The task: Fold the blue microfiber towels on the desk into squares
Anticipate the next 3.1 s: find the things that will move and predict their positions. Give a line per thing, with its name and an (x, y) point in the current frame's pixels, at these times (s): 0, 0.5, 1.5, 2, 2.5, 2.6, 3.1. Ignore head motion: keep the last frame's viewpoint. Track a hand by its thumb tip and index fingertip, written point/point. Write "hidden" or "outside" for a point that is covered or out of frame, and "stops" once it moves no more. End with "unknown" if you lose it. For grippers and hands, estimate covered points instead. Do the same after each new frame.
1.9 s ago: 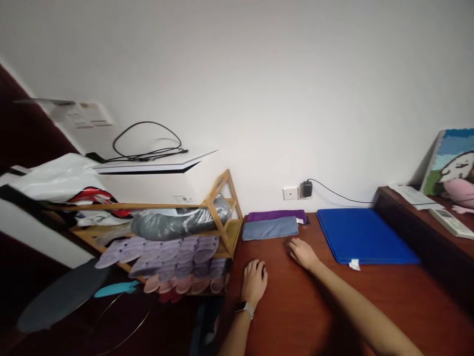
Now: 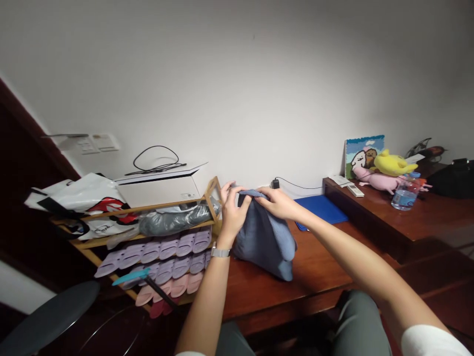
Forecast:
grey-blue microfiber towel: (265, 237) (267, 246) (294, 224) (304, 228) (292, 270) (292, 273) (287, 273)
left hand: (249, 194)/(244, 190) (261, 201)/(261, 198) (245, 248)/(244, 247) (207, 237)/(204, 237) (223, 237)/(220, 240) (228, 240)/(226, 245) (231, 249)/(232, 244)
right hand: (256, 198)/(250, 197) (261, 210)/(263, 206) (334, 143)/(333, 148) (379, 175)/(383, 174) (353, 207)/(354, 207) (347, 212)/(346, 212) (334, 232)/(331, 227)

